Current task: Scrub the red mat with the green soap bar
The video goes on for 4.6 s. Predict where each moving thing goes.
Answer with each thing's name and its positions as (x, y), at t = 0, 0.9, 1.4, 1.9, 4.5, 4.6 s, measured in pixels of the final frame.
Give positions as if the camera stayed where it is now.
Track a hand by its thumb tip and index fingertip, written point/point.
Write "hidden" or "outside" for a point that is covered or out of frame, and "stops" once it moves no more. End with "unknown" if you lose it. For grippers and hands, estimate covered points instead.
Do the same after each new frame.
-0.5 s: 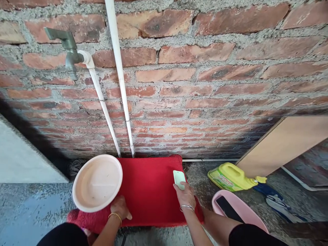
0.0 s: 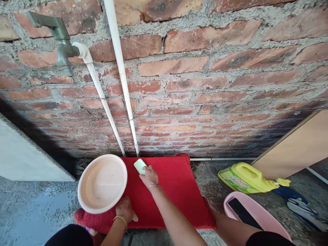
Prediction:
pale green soap bar: (141, 167) (191, 185) (171, 192) (175, 195) (203, 209) (192, 208)
right hand: (141, 175)/(142, 170) (185, 191)/(187, 189) (170, 202)/(170, 197) (174, 191)/(178, 188) (193, 215)/(195, 206) (188, 217)/(189, 208)

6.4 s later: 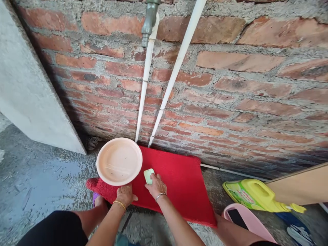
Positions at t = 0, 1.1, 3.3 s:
pale green soap bar: (150, 177) (157, 161) (152, 160)
left hand: (135, 198)/(130, 185) (143, 186)/(142, 178) (140, 187)/(138, 179)
right hand: (146, 184)/(149, 178) (152, 165)/(155, 161) (153, 162)/(156, 159)

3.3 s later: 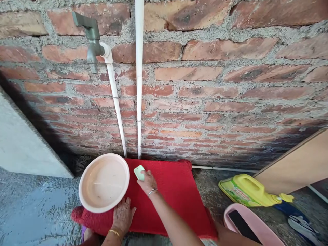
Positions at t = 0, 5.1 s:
pale green soap bar: (140, 174) (199, 218)
left hand: (131, 207)/(128, 198) (121, 223)/(117, 203)
right hand: (141, 175)/(144, 171) (199, 227)/(201, 220)

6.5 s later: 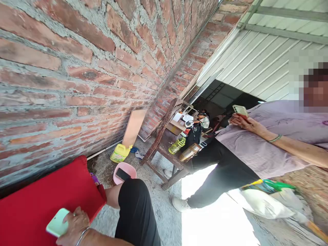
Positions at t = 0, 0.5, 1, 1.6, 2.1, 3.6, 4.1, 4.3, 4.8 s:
pale green soap bar: hidden hidden (65, 217) outside outside hidden (42, 241) (71, 211) (32, 239)

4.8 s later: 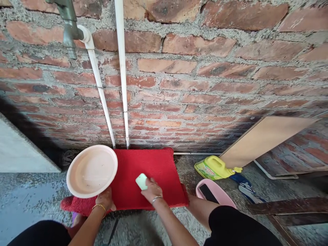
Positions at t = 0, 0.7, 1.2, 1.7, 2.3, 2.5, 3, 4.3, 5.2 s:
pale green soap bar: (142, 182) (130, 177) (161, 177) (154, 170) (146, 178) (169, 178) (143, 172) (147, 165) (147, 161)
right hand: (144, 188)/(146, 182) (132, 186)/(131, 179) (157, 183)/(159, 180) (151, 175)/(153, 172) (148, 187)/(147, 181) (167, 183)/(169, 180) (144, 181)/(143, 175) (145, 171)/(148, 167) (144, 165)/(147, 163)

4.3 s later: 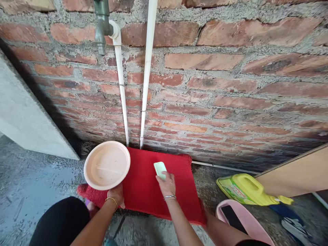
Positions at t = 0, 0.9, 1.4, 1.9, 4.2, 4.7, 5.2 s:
pale green soap bar: (160, 170) (161, 166) (157, 161) (144, 155) (182, 172) (151, 165) (156, 171)
right hand: (158, 176)/(161, 172) (157, 170)/(160, 168) (154, 167)/(157, 164) (143, 161)/(145, 157) (180, 179)/(185, 174) (149, 172)/(152, 166) (153, 175)/(157, 171)

